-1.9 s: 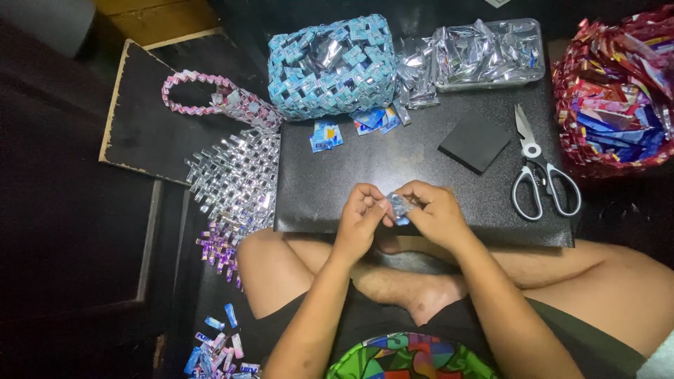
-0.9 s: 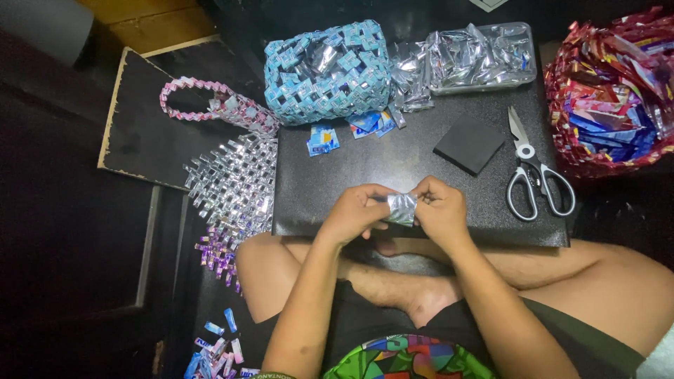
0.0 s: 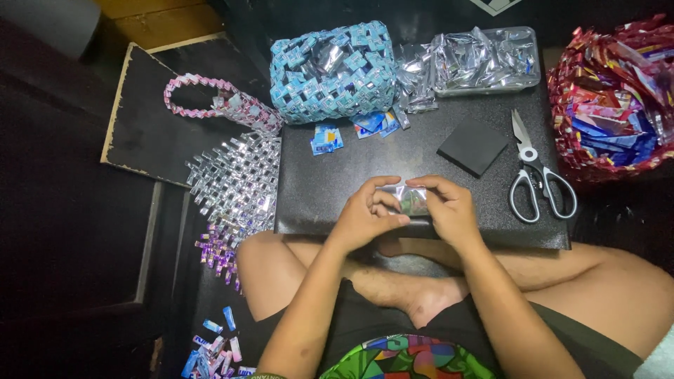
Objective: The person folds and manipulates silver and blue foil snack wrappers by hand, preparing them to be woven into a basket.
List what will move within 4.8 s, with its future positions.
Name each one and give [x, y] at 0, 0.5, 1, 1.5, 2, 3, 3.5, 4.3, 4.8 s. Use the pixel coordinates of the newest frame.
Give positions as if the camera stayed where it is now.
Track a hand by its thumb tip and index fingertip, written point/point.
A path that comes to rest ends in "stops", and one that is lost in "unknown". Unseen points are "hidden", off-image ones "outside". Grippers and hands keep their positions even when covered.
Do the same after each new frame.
silver foil wrapper: [411, 200] [408, 197] [409, 135] [315, 44] [315, 58] hidden hidden hidden hidden
pink and blue wrapper: hidden hidden hidden hidden hidden [391, 133] [392, 190] [392, 198] [387, 205]
left hand: [406, 224]/[394, 181] [377, 196]/[373, 180] [401, 208]/[400, 194] [399, 209]/[398, 196] [401, 210]/[399, 197] [367, 190]/[363, 176] [383, 195]/[378, 181] [391, 196]/[390, 193] [386, 191]/[382, 213]
right hand: [422, 195]/[410, 186] [425, 192]/[411, 184] [429, 159]/[424, 124] [337, 84]/[319, 38] [318, 79]/[318, 46] [404, 132]/[400, 128] [400, 192]/[400, 181] [402, 193]/[402, 186] [404, 192]/[399, 191]

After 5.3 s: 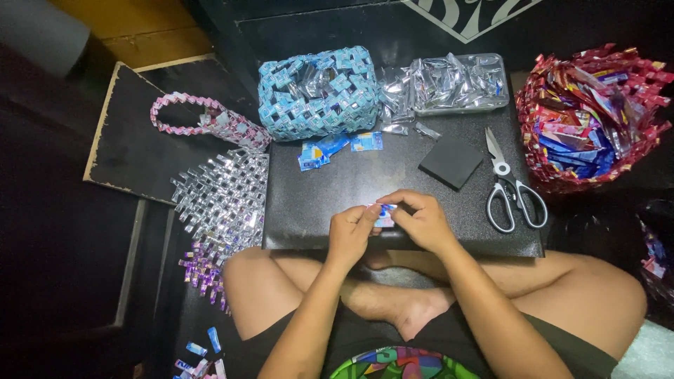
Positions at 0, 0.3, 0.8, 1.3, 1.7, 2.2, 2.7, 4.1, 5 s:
pink and blue wrapper: [384, 215] [384, 215] [384, 209] [381, 213] [379, 219] [375, 222] [377, 234] [380, 215] [385, 218]
left hand: [378, 206]/[379, 224] [378, 205]/[381, 222] [379, 211]/[374, 214] [377, 216]/[375, 215] [370, 215]/[369, 215] [370, 224]/[354, 216] [368, 228]/[357, 220] [383, 222]/[373, 210] [378, 215]/[371, 215]
right hand: [392, 214]/[381, 202] [387, 213]/[383, 204] [391, 208]/[387, 199] [391, 211]/[385, 202] [383, 217]/[377, 198] [380, 219]/[367, 201] [383, 245]/[367, 215] [391, 210]/[381, 204] [389, 211]/[387, 209]

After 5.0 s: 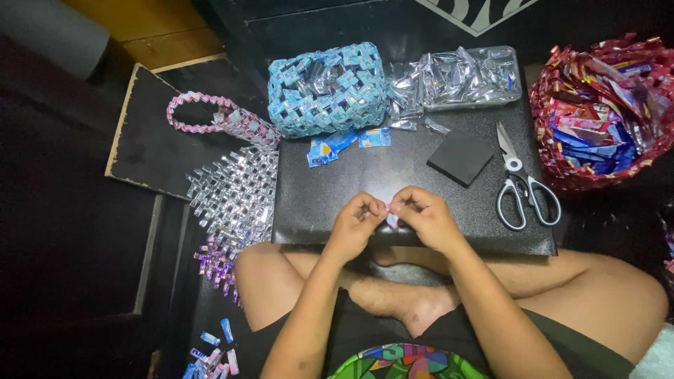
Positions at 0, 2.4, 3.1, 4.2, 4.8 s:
blue and yellow wrapper with silver lining: [322, 152] [320, 158] [307, 157] [369, 192] [365, 192]
left hand: [384, 213]/[377, 213] [325, 172]/[315, 158] [314, 167]/[309, 174] [365, 195]/[351, 209] [374, 205]/[364, 183]

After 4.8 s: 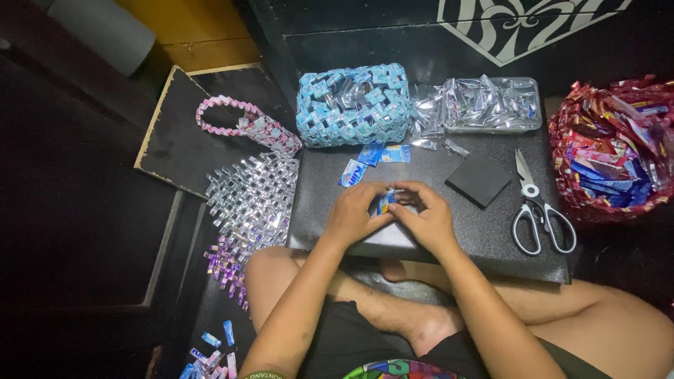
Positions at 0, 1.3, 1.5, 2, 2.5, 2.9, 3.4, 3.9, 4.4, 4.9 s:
left hand: [393, 216]/[384, 194] [389, 210]/[377, 203] [386, 205]/[380, 205] [383, 212]/[380, 185] [390, 208]/[384, 194] [383, 201]/[379, 190] [381, 195]/[379, 205] [386, 203]/[378, 216] [401, 227]/[384, 203] [384, 209]/[383, 196]
right hand: [389, 208]/[394, 186] [396, 201]/[398, 188] [395, 201]/[397, 188] [396, 202]/[397, 201] [406, 195]/[399, 203] [398, 208]/[393, 197] [400, 205]/[393, 193] [405, 205]/[394, 196] [404, 206]/[407, 210] [394, 206]/[394, 204]

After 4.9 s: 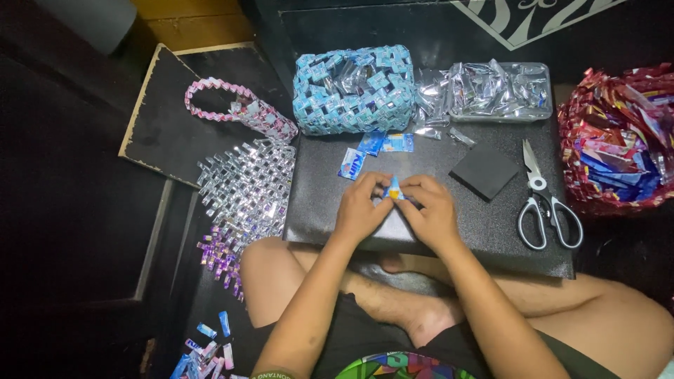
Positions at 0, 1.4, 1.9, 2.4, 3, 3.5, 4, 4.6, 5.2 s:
blue and yellow wrapper with silver lining: [394, 191] [400, 189] [403, 188] [415, 211] [406, 193] [407, 196] [407, 191] [401, 204] [413, 196]
left hand: [388, 201]/[388, 188] [390, 185]/[395, 195] [395, 185]/[397, 184] [396, 202]/[405, 209] [402, 204]/[396, 199] [398, 198]/[400, 193] [403, 199]/[401, 190] [389, 197]/[394, 207] [388, 194]/[392, 178]
right hand: [399, 198]/[399, 196] [408, 192]/[409, 181] [416, 186]/[408, 189] [419, 189]/[410, 194] [414, 201]/[408, 196] [416, 197]/[408, 198] [418, 191]/[411, 196] [415, 195]/[409, 201] [427, 189]/[423, 195]

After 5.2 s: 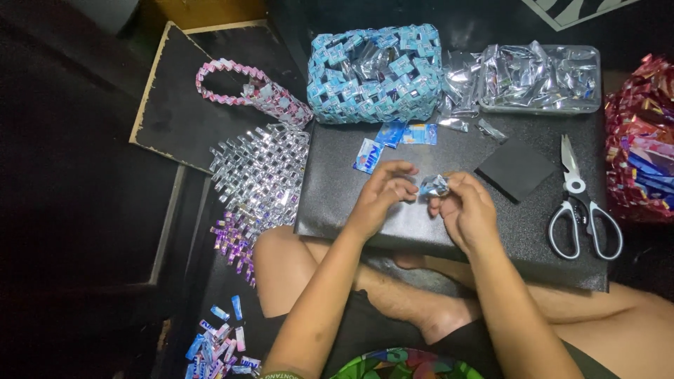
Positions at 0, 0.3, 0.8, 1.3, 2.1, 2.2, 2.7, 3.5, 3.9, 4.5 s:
blue and yellow wrapper with silver lining: [433, 187] [426, 181] [419, 183] [409, 185] [426, 193] [425, 192] [407, 186] [420, 190] [420, 183] [350, 148]
left hand: [406, 185]/[411, 168] [416, 191]/[415, 178] [406, 189]/[412, 174] [399, 178]/[402, 173] [414, 193]/[416, 191] [414, 191]/[416, 192] [397, 183]/[399, 190] [412, 189]/[411, 200] [404, 190]/[401, 176] [337, 155]/[341, 143]
right hand: [449, 181]/[443, 188] [435, 184]/[430, 188] [425, 187]/[422, 202] [410, 195]/[415, 202] [437, 179]/[424, 190] [434, 182]/[428, 188] [444, 180]/[434, 187] [432, 184]/[426, 193] [435, 185]/[431, 169] [361, 199]/[362, 163]

